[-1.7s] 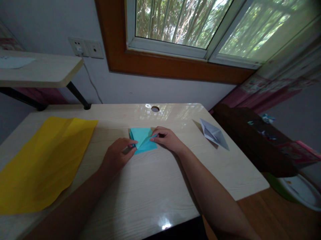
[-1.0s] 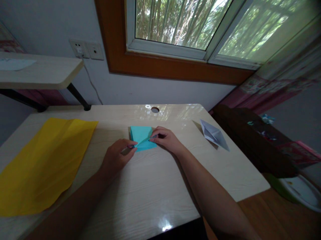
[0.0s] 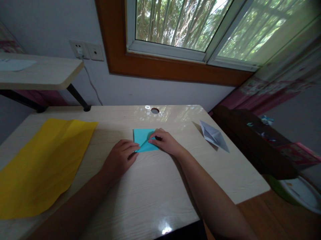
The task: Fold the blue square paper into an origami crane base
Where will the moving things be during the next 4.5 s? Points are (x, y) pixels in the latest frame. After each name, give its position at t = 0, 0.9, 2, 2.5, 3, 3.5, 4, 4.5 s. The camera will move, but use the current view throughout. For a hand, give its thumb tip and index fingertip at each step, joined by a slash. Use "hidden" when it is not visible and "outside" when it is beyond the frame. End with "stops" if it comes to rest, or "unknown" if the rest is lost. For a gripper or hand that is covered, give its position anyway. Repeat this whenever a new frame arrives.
blue origami paper: (145, 140) (146, 140) (146, 148) (147, 149) (146, 153) (143, 156) (139, 156) (137, 156)
left hand: (137, 153)/(141, 149) (138, 156)/(145, 151) (129, 149)/(135, 139) (130, 151)/(140, 144) (136, 156)/(142, 152) (136, 153)/(140, 145) (134, 150)/(137, 144) (133, 148)/(136, 143)
right hand: (150, 141)/(149, 141) (151, 136)/(150, 129) (148, 141)/(149, 131) (147, 141)/(148, 132) (145, 145)/(146, 135) (146, 149)/(147, 147) (143, 160)/(141, 151) (139, 167)/(138, 153)

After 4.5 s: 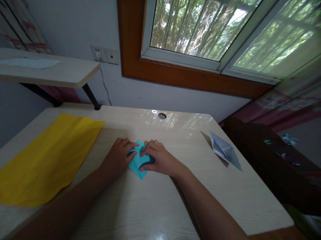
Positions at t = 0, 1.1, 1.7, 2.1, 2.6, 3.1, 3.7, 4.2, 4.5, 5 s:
blue origami paper: (140, 160) (146, 148) (147, 148) (147, 148) (147, 147) (149, 151) stops
left hand: (136, 151)/(140, 146) (140, 161)/(149, 160) (139, 162)/(148, 162) (138, 161)/(149, 158) (141, 163)/(149, 155) (142, 169)/(152, 165) (142, 170)/(152, 167) (145, 167)/(151, 156) (146, 166)/(150, 154) (148, 166)/(151, 152)
right hand: (141, 172)/(141, 157) (149, 153)/(151, 144) (151, 152)/(152, 144) (151, 152)/(152, 144) (153, 147)/(154, 137) (151, 146)/(153, 141) (151, 142)/(154, 141) (150, 142)/(154, 142) (156, 141)/(154, 144) (155, 143)/(154, 145)

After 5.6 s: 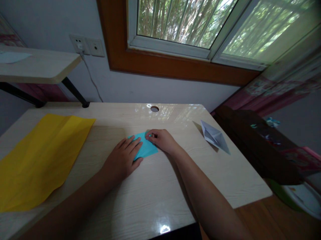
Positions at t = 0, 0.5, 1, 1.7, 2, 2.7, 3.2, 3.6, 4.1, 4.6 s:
blue origami paper: (143, 145) (143, 144) (141, 144) (138, 141) (137, 143) (131, 146) stops
left hand: (141, 158)/(143, 144) (141, 157)/(142, 144) (140, 159)/(141, 145) (138, 156)/(138, 143) (132, 149)/(135, 143) (126, 140)/(125, 135) (126, 139)/(123, 143) (127, 138)/(124, 143) (125, 139)/(121, 143) (124, 139)/(120, 142)
right hand: (149, 137)/(146, 138) (148, 136)/(146, 138) (145, 137)/(146, 136) (142, 141)/(142, 137) (140, 146)/(139, 140) (136, 161)/(132, 143) (136, 159)/(130, 147) stops

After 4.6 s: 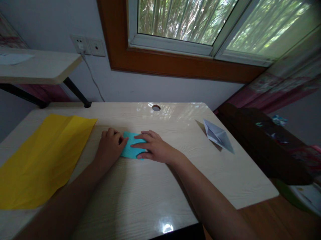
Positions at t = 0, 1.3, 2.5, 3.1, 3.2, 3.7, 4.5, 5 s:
blue origami paper: (132, 145) (137, 138) (143, 141) (145, 141) (145, 140) (144, 141) (142, 138) (142, 138)
left hand: (126, 138)/(122, 141) (133, 146)/(136, 136) (131, 152)/(143, 147) (132, 157)/(145, 156) (132, 157)/(144, 157) (132, 158)/(144, 159) (130, 153)/(142, 151) (130, 154)/(142, 152)
right hand: (139, 158)/(133, 147) (139, 146)/(139, 136) (150, 136)/(146, 131) (151, 133)/(149, 128) (151, 134)/(149, 128) (151, 133)/(149, 128) (146, 147)/(142, 142) (145, 146)/(144, 146)

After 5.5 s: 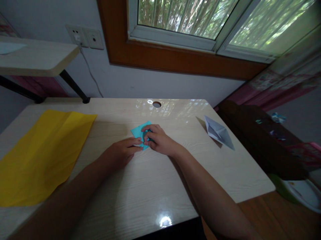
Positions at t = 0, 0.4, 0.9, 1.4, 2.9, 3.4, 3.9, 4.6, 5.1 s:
left hand: (131, 151)/(143, 150) (132, 151)/(145, 149) (137, 151)/(146, 151) (134, 153)/(146, 152) (136, 153)/(148, 150) (136, 153)/(147, 152) (136, 153)/(147, 150) (137, 151)/(145, 143) (137, 152)/(146, 146)
right hand: (146, 142)/(145, 142) (146, 143)/(145, 141) (146, 141)/(145, 137) (152, 134)/(150, 127) (150, 129)/(148, 126) (151, 128)/(149, 124) (157, 125)/(154, 121) (148, 133)/(144, 128) (145, 133)/(142, 126)

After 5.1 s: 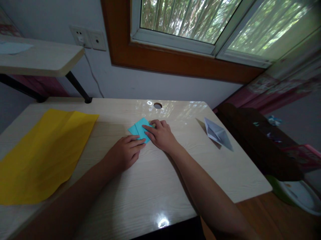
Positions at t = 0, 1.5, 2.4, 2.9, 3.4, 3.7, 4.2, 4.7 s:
blue origami paper: (141, 131) (140, 137) (143, 137) (142, 133) (142, 132) (142, 133) stops
left hand: (139, 152)/(148, 147) (139, 148)/(141, 138) (141, 150)/(143, 138) (133, 137)/(131, 127) (132, 135)/(132, 130) (131, 134)/(130, 127) (129, 134)/(130, 125) (129, 135)/(134, 129)
right hand: (147, 134)/(143, 126) (151, 130)/(147, 124) (152, 130)/(153, 131) (154, 127)/(156, 127) (155, 127)/(156, 125) (155, 128)/(155, 128) (153, 130)/(149, 133) (151, 134)/(147, 138)

